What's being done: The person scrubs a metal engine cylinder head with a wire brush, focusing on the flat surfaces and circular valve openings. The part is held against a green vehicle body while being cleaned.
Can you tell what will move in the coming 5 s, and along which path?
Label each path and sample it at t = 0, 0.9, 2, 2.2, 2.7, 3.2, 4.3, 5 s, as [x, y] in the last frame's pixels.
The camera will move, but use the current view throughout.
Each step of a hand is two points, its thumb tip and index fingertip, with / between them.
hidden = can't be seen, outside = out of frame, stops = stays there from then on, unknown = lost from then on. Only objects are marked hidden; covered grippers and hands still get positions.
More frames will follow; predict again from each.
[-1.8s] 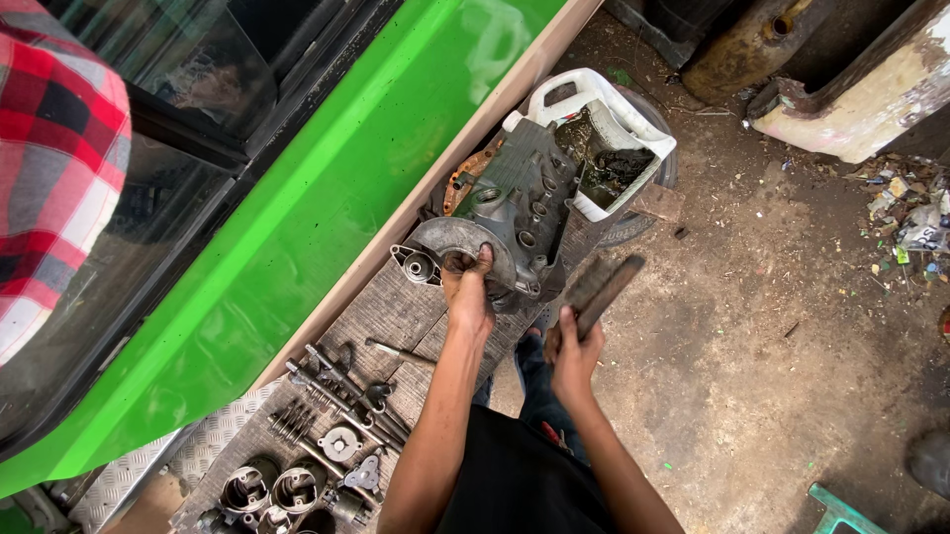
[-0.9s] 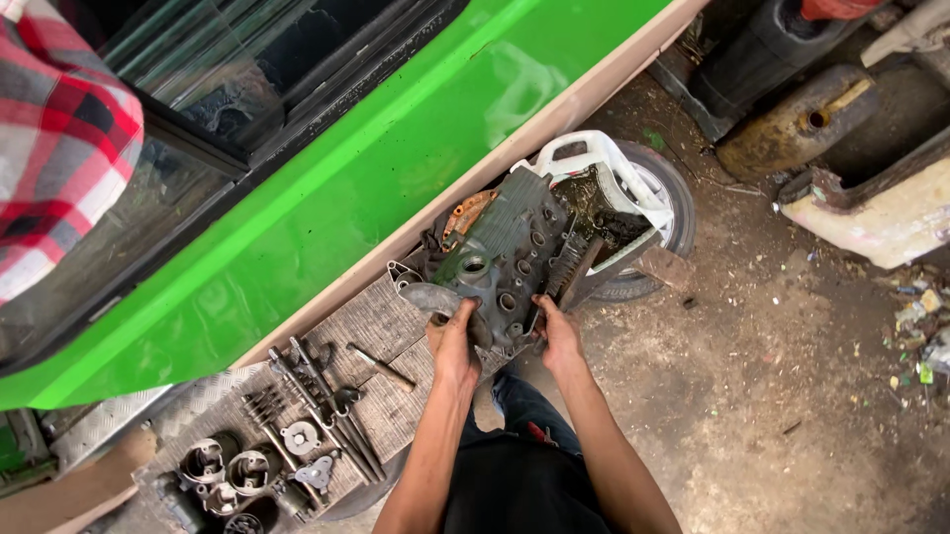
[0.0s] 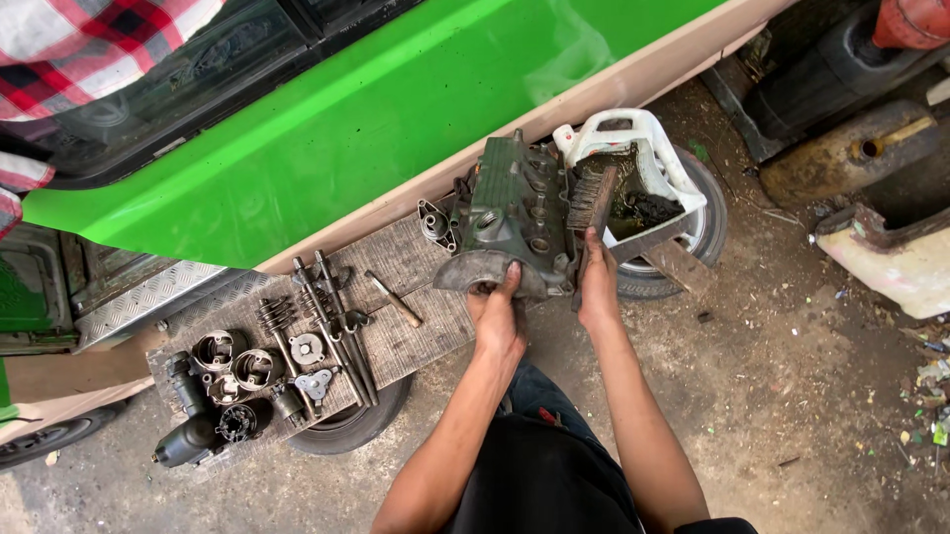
metal engine cylinder head: [509, 215] [518, 220] [514, 235] [508, 244] [520, 252] [525, 250] [509, 220] [516, 215]
wooden-handled wire brush: [597, 211] [575, 274] [618, 250] [602, 251] [615, 238] [616, 236] [580, 254] [579, 242]
left hand: [514, 268]/[496, 255] [519, 259]/[510, 256] [504, 275]/[494, 276] [498, 284]/[491, 289] [528, 314]/[513, 312] [513, 310]/[534, 273] [493, 281]/[506, 238] [495, 265]/[505, 230]
right hand: [593, 229]/[578, 229] [561, 322]/[590, 302] [573, 278]/[584, 277] [569, 284]/[579, 281] [573, 276]/[580, 274] [586, 277]/[590, 274] [610, 291]/[607, 280] [609, 286]/[606, 276]

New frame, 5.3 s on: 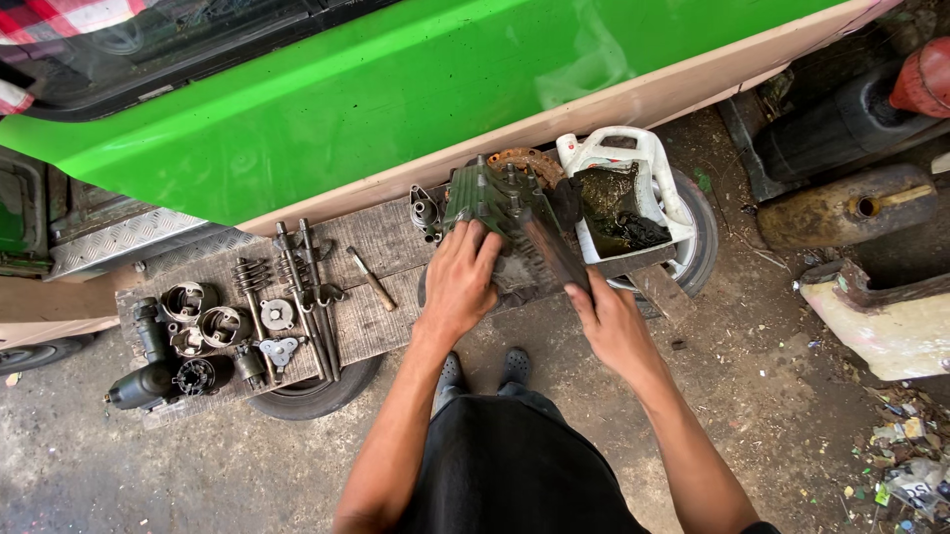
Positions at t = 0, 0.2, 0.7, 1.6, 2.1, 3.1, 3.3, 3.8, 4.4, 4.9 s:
metal engine cylinder head: [493, 223] [497, 224] [498, 219] [505, 222] [509, 218] [499, 206] [499, 203] [500, 199] [516, 200] [528, 209]
wooden-handled wire brush: [557, 255] [573, 283] [579, 284] [582, 247] [574, 246] [564, 247] [573, 239] [582, 233] [575, 235] [605, 226]
left hand: [474, 273]/[491, 244] [464, 271]/[475, 239] [469, 271]/[500, 236] [466, 268]/[503, 233] [469, 270]/[489, 219] [469, 264]/[492, 210] [467, 255]/[489, 204] [465, 252]/[490, 201] [475, 246]/[500, 195] [484, 260]/[506, 206]
right hand: [578, 299]/[576, 292] [584, 306]/[580, 291] [583, 315]/[594, 299] [609, 246]/[591, 256] [615, 221]/[604, 240] [605, 211]/[600, 230] [604, 207]/[597, 227] [614, 206]/[603, 224] [626, 207]/[599, 221] [631, 209]/[603, 223]

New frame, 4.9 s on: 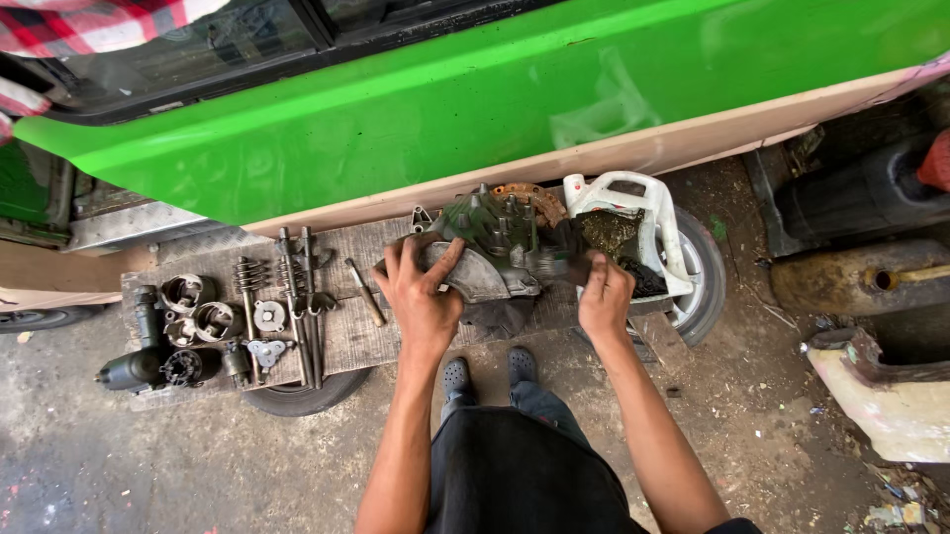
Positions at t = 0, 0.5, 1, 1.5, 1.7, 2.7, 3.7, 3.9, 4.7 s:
metal engine cylinder head: [488, 246] [486, 236] stops
wooden-handled wire brush: [572, 268] [577, 262] [546, 250] [559, 252] [549, 247] [581, 272] [538, 268] [571, 271] [575, 251]
left hand: [439, 290]/[465, 241] [446, 289]/[469, 237] [443, 278]/[466, 227] [443, 279]/[465, 227] [442, 274]/[467, 222] [445, 285]/[467, 230] [441, 285]/[464, 227] [442, 286]/[462, 232] [441, 278]/[466, 223]
right hand: [596, 258]/[574, 263] [595, 244]/[575, 249] [590, 250]/[573, 254] [596, 244]/[578, 245] [588, 246]/[577, 248] [598, 258]/[585, 261] [581, 262]/[570, 266] [588, 258]/[574, 261] [600, 246]/[587, 248]

